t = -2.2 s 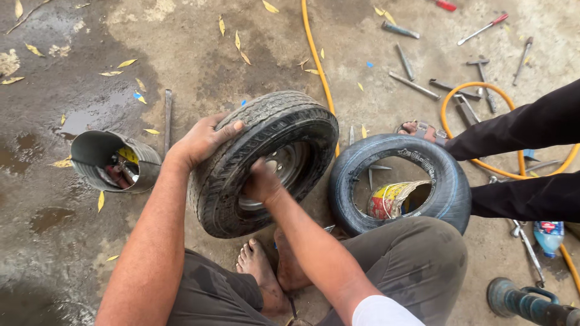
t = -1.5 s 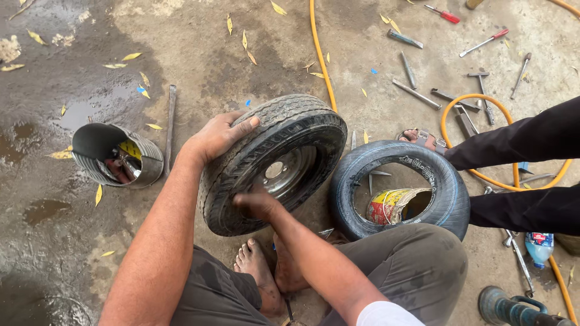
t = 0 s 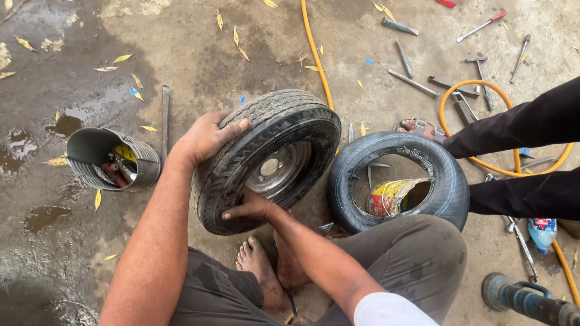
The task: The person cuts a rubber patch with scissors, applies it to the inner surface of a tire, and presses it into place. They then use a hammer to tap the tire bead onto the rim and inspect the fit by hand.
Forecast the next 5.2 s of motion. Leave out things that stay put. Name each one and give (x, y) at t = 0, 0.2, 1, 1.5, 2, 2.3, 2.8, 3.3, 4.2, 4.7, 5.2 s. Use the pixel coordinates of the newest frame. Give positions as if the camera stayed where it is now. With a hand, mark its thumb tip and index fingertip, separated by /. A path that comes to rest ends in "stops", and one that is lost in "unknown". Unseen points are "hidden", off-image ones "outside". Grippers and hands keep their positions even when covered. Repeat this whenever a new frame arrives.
left hand: (246, 125)/(239, 121) (245, 124)/(240, 117) (257, 120)/(243, 102) (243, 123)/(236, 105) (250, 124)/(241, 103) (252, 126)/(242, 103) (248, 129)/(242, 104) (251, 129)/(240, 106) (250, 125)/(239, 103) (253, 124)/(240, 102) (254, 130)/(255, 105)
right hand: (224, 216)/(218, 179) (280, 151)/(249, 139) (246, 186)/(234, 167) (270, 151)/(240, 135) (271, 159)/(238, 145) (218, 220)/(217, 180) (219, 218)/(214, 181) (221, 211)/(219, 175) (220, 204)/(220, 169) (229, 189)/(222, 165) (275, 170)/(245, 155)

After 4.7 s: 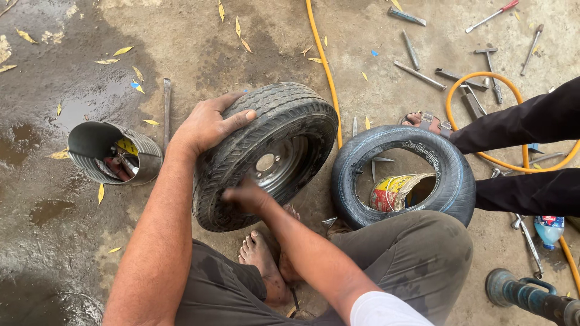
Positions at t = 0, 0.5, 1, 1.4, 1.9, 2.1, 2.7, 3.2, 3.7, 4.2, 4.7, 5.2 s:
small tire on metal rim: (266, 157) (266, 165) (262, 159) (261, 161) (262, 160) (265, 159) (264, 159) (265, 159) (262, 159) (265, 159) (266, 160) (264, 169)
left hand: (255, 117)/(241, 94) (256, 123)/(257, 97) (245, 121)/(245, 99) (245, 119)/(244, 100) (248, 120)/(245, 100) (251, 116)/(249, 98) (248, 113)/(247, 99) (248, 113)/(248, 99) (244, 112)/(242, 98) (250, 112)/(250, 98) (255, 111)/(248, 98) (255, 116)/(259, 100)
right hand: (231, 183)/(224, 159) (278, 164)/(247, 149) (270, 149)/(239, 139) (234, 188)/(219, 167) (238, 188)/(223, 169) (254, 169)/(234, 151) (225, 205)/(223, 171) (227, 200)/(222, 168) (224, 199)/(222, 164) (223, 204)/(223, 169) (228, 207)/(225, 170) (280, 165)/(252, 152)

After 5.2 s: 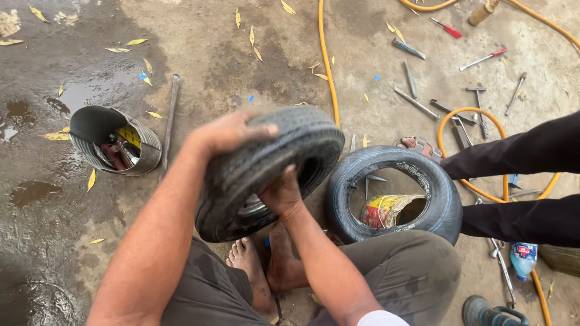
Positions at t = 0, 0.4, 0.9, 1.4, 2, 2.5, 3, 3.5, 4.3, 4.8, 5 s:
left hand: (271, 120)/(272, 105) (267, 127)/(261, 106) (266, 127)/(258, 105) (269, 126)/(261, 104) (272, 127)/(263, 106) (267, 127)/(260, 107) (265, 126)/(257, 105) (266, 125)/(280, 114) (267, 120)/(267, 113) (265, 125)/(262, 116) (268, 122)/(259, 118)
right hand: (285, 170)/(257, 155) (234, 203)/(225, 180) (225, 211)/(215, 182) (221, 217)/(214, 191) (241, 183)/(230, 168) (250, 173)/(233, 158) (244, 184)/(231, 163) (253, 204)/(244, 174) (290, 157)/(264, 136) (283, 161)/(254, 145) (239, 192)/(232, 175)

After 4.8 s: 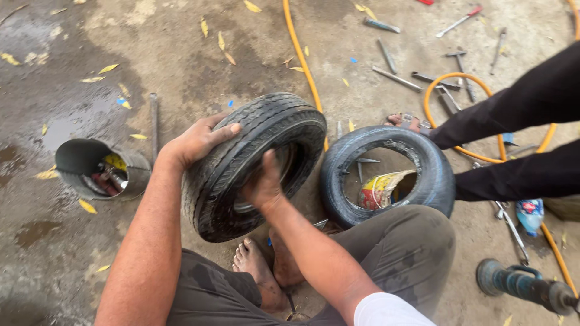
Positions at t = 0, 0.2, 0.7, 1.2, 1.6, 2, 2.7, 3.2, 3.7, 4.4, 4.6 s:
small tire on metal rim: (255, 166) (255, 168) (237, 181) (262, 186) (263, 181) (261, 177) (273, 171) (268, 173) (273, 164) (270, 148) (270, 148)
left hand: (238, 129)/(238, 119) (241, 125)/(235, 122) (228, 138)/(233, 132) (258, 156)/(250, 147) (271, 207)/(232, 141) (257, 135)/(251, 126) (245, 124)/(268, 131) (237, 126)/(258, 133) unknown
right hand: (264, 160)/(236, 149) (228, 198)/(220, 182) (288, 157)/(250, 152) (313, 140)/(279, 130) (303, 129)/(268, 122) (288, 171)/(256, 169) (302, 143)/(270, 142) (298, 147)/(264, 149) (304, 147)/(279, 145) (309, 142)/(285, 134) (312, 145)/(289, 136)

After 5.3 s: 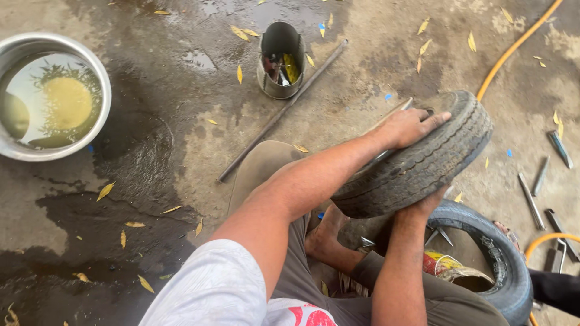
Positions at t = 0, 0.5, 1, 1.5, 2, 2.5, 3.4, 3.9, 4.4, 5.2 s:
small tire on metal rim: (415, 156) (411, 156) (401, 160) (397, 169) (412, 163) (425, 154) (420, 154) (417, 154) (406, 159) (421, 154)
orange-handled scissors: (439, 231) hidden hidden hidden hidden hidden (444, 248) (426, 249) (436, 244) (458, 221)
left hand: (451, 114)/(431, 123) (460, 102)/(429, 104) (434, 124)/(412, 122) (435, 148)/(421, 136) (443, 148)/(422, 127) (444, 150)/(420, 131) (443, 147)/(417, 127) (447, 143)/(419, 133) (448, 142)/(423, 127) (461, 122)/(427, 105)
right hand: (450, 175)/(437, 154) (459, 135)/(449, 112) (442, 184)/(418, 157) (482, 193)/(473, 190) (431, 237)/(433, 239) (431, 224)/(436, 231) (432, 221)/(442, 232) (431, 228)/(433, 231) (428, 251)/(443, 237) (442, 205)/(446, 198)

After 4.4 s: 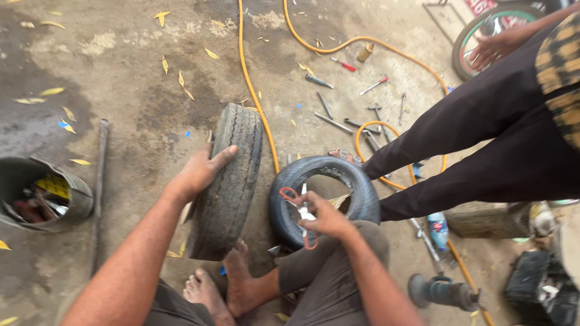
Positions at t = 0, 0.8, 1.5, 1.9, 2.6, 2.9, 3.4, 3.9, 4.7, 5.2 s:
small tire on metal rim: (225, 181) (231, 168) (227, 159) (227, 157) (227, 157) (227, 158) (226, 158) (227, 159) (228, 160) (230, 165)
orange-handled scissors: (303, 213) (281, 202) (267, 200) (267, 200) (253, 217) (249, 218) (261, 217) (286, 140) (295, 141) (255, 235)
left hand: (234, 148)/(216, 146) (228, 129)/(201, 130) (225, 117)/(194, 126) (221, 116)/(198, 125) (221, 118)/(199, 125) (220, 118)/(198, 124) (220, 118)/(197, 123) (222, 120)/(198, 125) (223, 122)/(200, 126) (216, 117)/(207, 123)
right hand: (302, 224)/(301, 204) (262, 202)/(259, 196) (248, 186)/(243, 181) (249, 179)/(248, 178) (243, 175)/(236, 171) (242, 180)/(236, 170) (244, 181)/(239, 172) (254, 166)/(256, 169) (271, 161)/(269, 162) (258, 238)/(262, 233)

